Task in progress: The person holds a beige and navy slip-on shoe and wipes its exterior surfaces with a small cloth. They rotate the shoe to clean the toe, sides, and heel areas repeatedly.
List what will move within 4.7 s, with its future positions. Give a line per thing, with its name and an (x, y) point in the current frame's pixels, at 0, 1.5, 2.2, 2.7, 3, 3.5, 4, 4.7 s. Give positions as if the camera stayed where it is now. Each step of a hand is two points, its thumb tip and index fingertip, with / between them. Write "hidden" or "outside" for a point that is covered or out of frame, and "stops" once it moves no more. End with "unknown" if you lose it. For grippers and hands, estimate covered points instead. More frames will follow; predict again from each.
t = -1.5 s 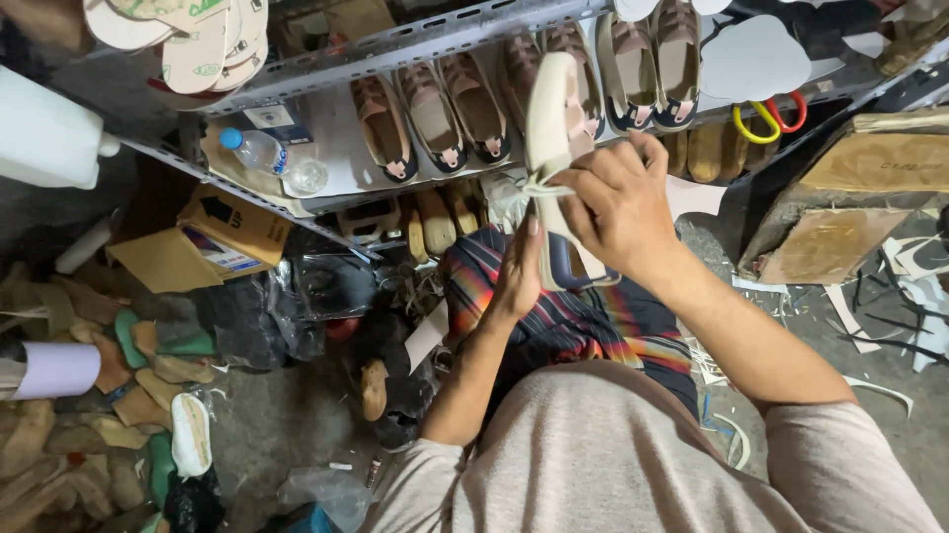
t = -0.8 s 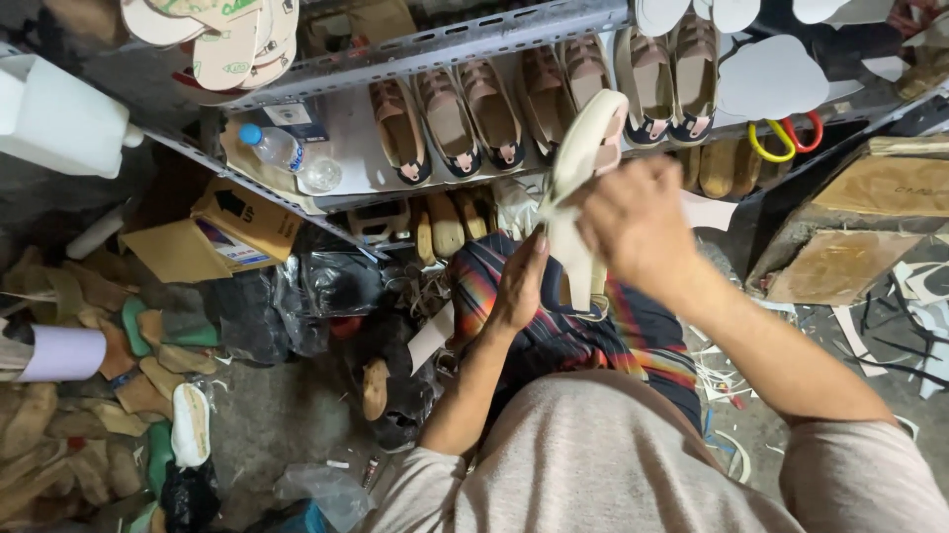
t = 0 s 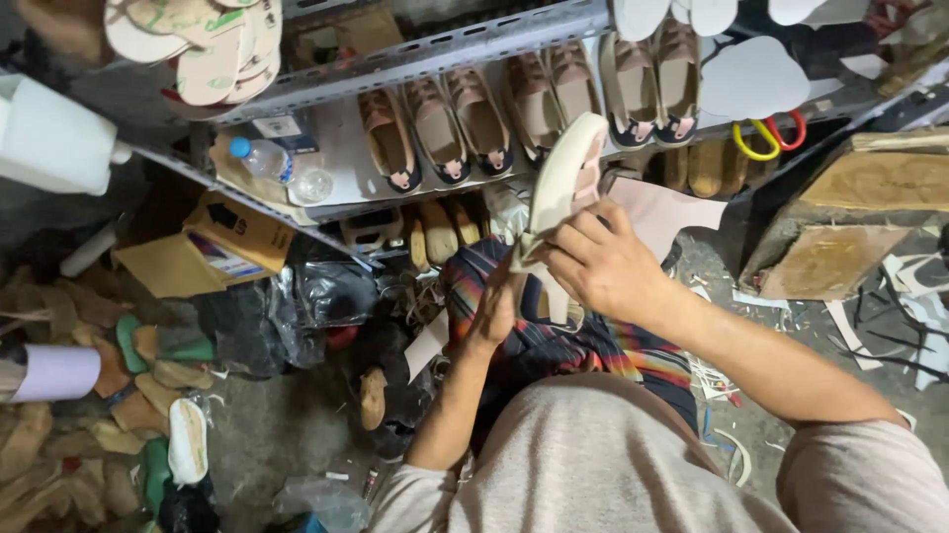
beige and navy slip-on shoe: (555, 200) (560, 242) (570, 252) (569, 250) (566, 246) stops
small beige cloth: (529, 249) (625, 152) (622, 179) (589, 207) (572, 215) (597, 195) (650, 144) (566, 221)
left hand: (529, 261)/(538, 235) (531, 290)/(537, 262) (542, 287)/(545, 255) (541, 282)/(543, 248) (541, 278)/(541, 245) stops
right hand: (545, 257)/(551, 260) (623, 158)/(620, 159) (623, 189)/(630, 174) (598, 215)/(605, 201) (586, 224)/(591, 211) (606, 206)/(616, 189) (655, 156)/(658, 150) (582, 222)/(582, 213)

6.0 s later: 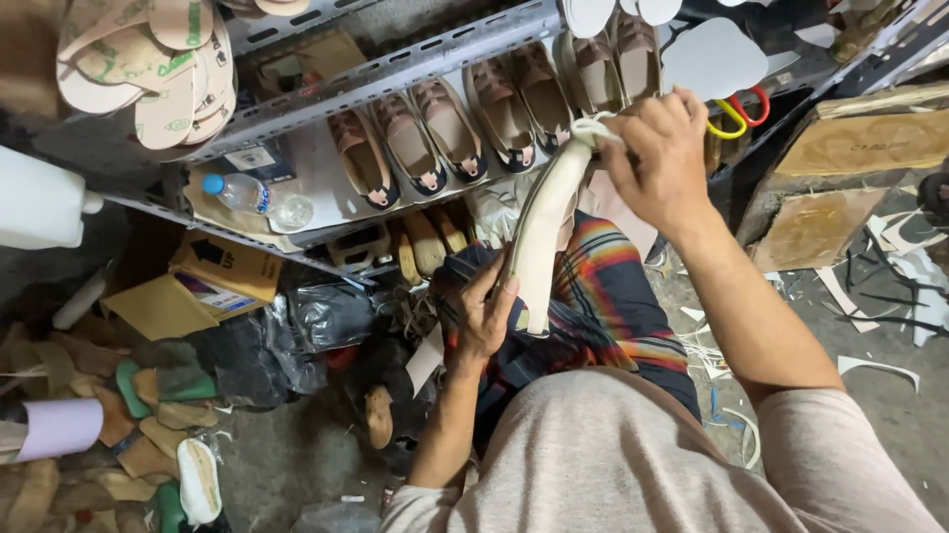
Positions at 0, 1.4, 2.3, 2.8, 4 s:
beige and navy slip-on shoe: (541, 237) (520, 254) (488, 216) (483, 216) (478, 209)
small beige cloth: (593, 133) (580, 131) (517, 218) (512, 231) (545, 217)
left hand: (514, 281)/(514, 246) (488, 299)/(497, 269) (429, 287)/(493, 247) (433, 278)/(487, 246) (431, 278)/(483, 245)
right hand: (604, 134)/(613, 137) (586, 141)/(577, 133) (536, 217)/(527, 207) (533, 237)/(520, 230) (546, 210)/(545, 203)

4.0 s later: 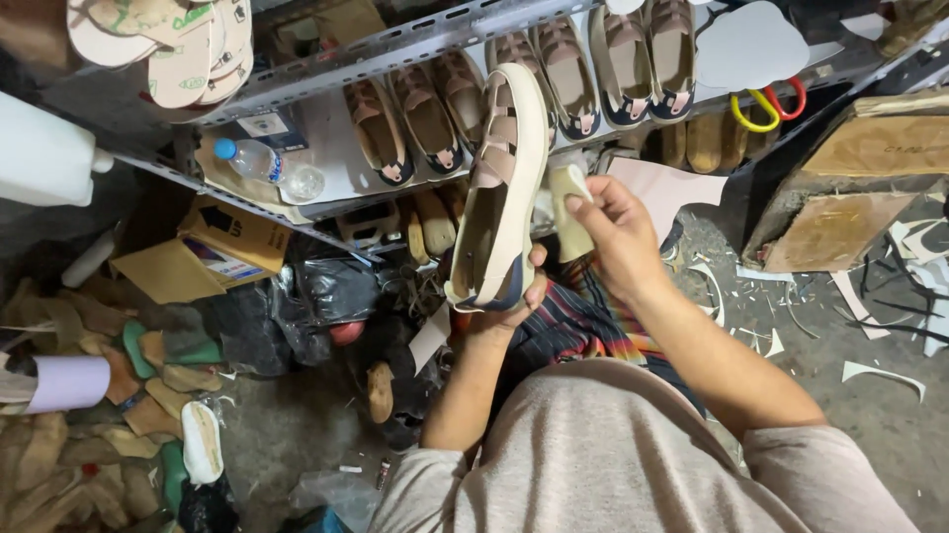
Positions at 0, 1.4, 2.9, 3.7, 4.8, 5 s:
beige and navy slip-on shoe: (501, 192) (513, 198) (523, 226) (516, 234) (511, 202) (510, 201)
small beige cloth: (569, 204) (564, 198) (584, 177) (570, 193) (553, 219) (562, 193)
left hand: (448, 261)/(503, 230) (463, 279)/(522, 251) (458, 278)/(523, 262) (464, 282)/(521, 271) (457, 275)/(514, 257) (460, 277)/(516, 263)
right hand: (572, 198)/(571, 190) (558, 192)/(560, 186) (581, 171)/(587, 162) (569, 198)/(570, 184) (560, 223)/(555, 207) (588, 191)/(575, 173)

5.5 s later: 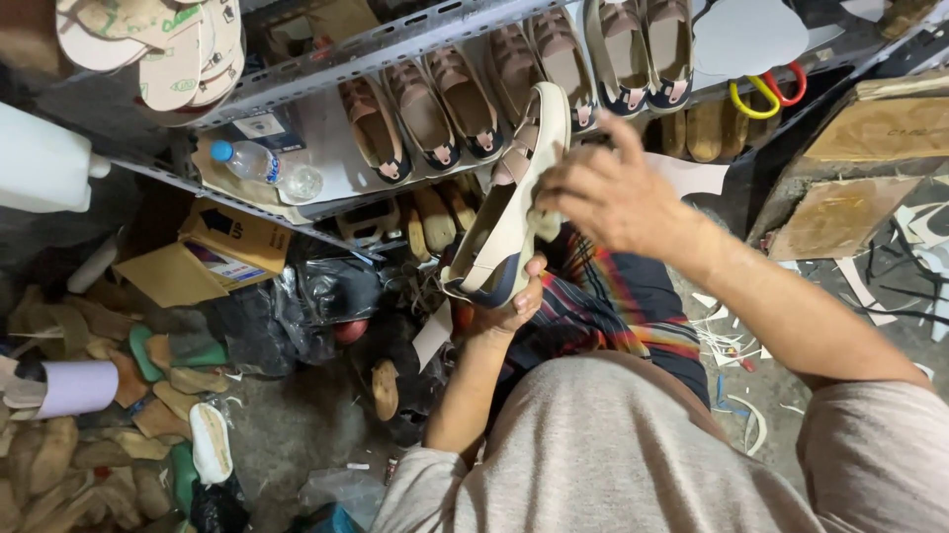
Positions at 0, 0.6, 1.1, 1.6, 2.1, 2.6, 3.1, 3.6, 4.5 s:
beige and navy slip-on shoe: (513, 200) (517, 190) (518, 193) (521, 191) (538, 193) (513, 179) (499, 192) (493, 198) (526, 197)
small beige cloth: (546, 219) (542, 217) (548, 202) (554, 188) (583, 159) (622, 206) (627, 211) (633, 207) (549, 204)
left hand: (453, 280)/(519, 260) (461, 265)/(529, 249) (461, 270)/(528, 256) (480, 250)/(533, 246) (496, 232)/(545, 239) (480, 202)/(526, 184) (519, 213)/(524, 182) (551, 224)/(532, 194) (572, 233)/(566, 214)
right hand: (555, 204)/(543, 200) (555, 222)/(540, 205) (562, 210)/(548, 197) (571, 194)/(558, 187) (599, 160)/(589, 147) (626, 203)/(623, 191) (628, 205)/(629, 193) (633, 198)/(633, 188) (553, 201)/(533, 193)

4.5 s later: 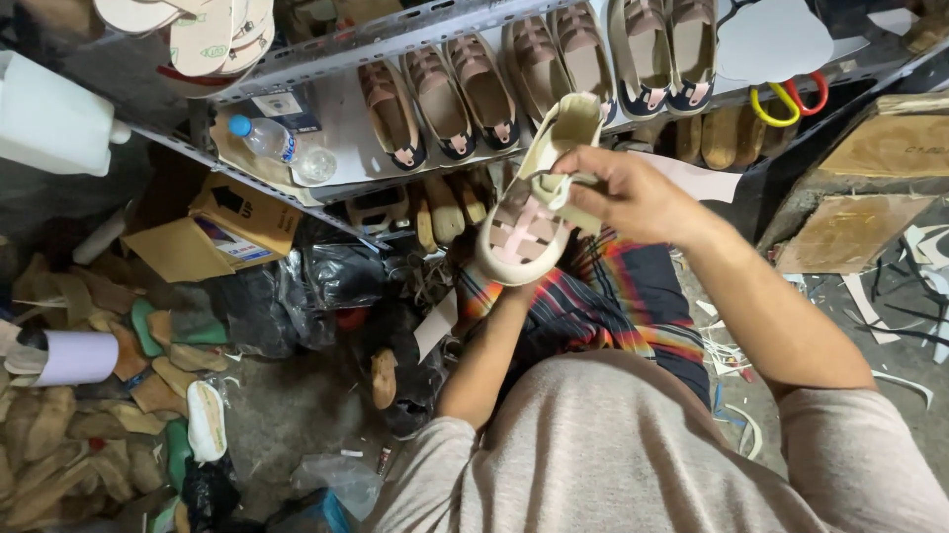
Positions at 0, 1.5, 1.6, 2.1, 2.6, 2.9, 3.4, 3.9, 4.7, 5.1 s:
beige and navy slip-on shoe: (537, 192) (547, 190) (546, 189) (546, 191) (543, 190) (559, 195) (570, 203) (577, 222) stops
small beige cloth: (564, 197) (675, 185) (674, 184) (673, 183) (664, 182) (672, 172) (682, 160) (673, 157) (601, 177) (570, 221)
left hand: (580, 231)/(575, 212) (538, 202)/(524, 177) (537, 203)/(522, 177) (543, 204)/(524, 178) (541, 201)/(519, 180) (564, 216)/(547, 170) (517, 217)/(517, 192) (498, 233)/(511, 230) (521, 226)/(542, 220) (506, 234)/(522, 223)
right hand: (568, 194)/(548, 185) (677, 176)/(674, 162) (676, 176)/(673, 162) (676, 177)/(673, 164) (666, 172)/(664, 163) (673, 166)/(673, 158) (687, 152)/(686, 144) (674, 152)/(678, 143) (623, 187)/(621, 178) (584, 229)/(580, 220)

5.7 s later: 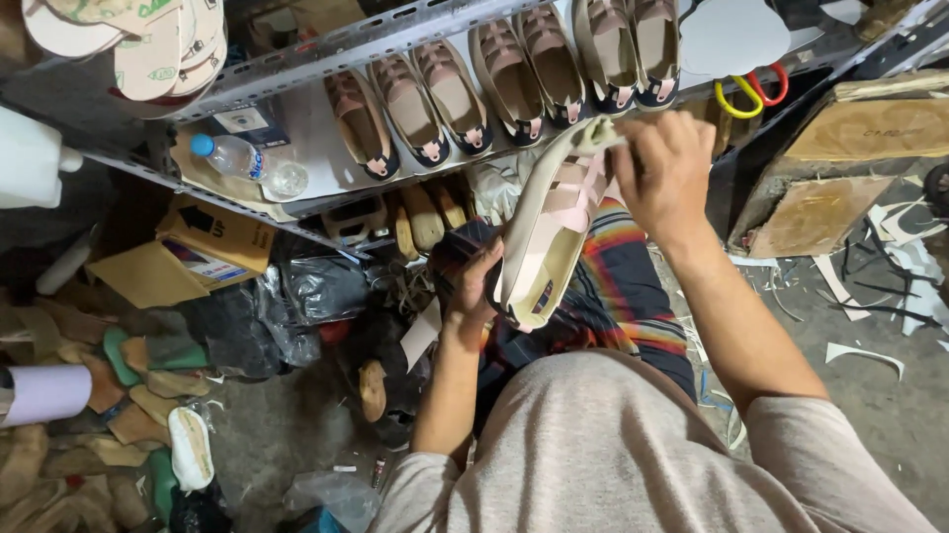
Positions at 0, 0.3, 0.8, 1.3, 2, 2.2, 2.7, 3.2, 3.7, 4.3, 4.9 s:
beige and navy slip-on shoe: (552, 225) (550, 225) (556, 228) (546, 186) (516, 161) (502, 156) (497, 144) (493, 154) (496, 159) (500, 161) (483, 163)
small beige cloth: (596, 136) (595, 137) (635, 131) (609, 91) (549, 172) (544, 186) (534, 204) (590, 178) (606, 147) (549, 167) (585, 161)
left hand: (477, 253)/(490, 238) (500, 241)/(519, 218) (505, 251)/(515, 218) (502, 212)/(568, 205) (484, 168)/(527, 162) (472, 170)/(509, 161) (476, 172)/(479, 172) (467, 165)/(471, 159) (508, 167)/(512, 153) (497, 177)/(520, 155) (467, 183)/(489, 160)
right hand: (620, 148)/(622, 135) (615, 145)/(617, 134) (645, 129)/(636, 124) (611, 89)/(609, 91) (563, 185)/(560, 167) (562, 200)/(563, 181) (553, 215)/(551, 199) (591, 179)/(597, 149) (593, 166)/(602, 140) (574, 192)/(558, 184) (607, 193)/(589, 179)

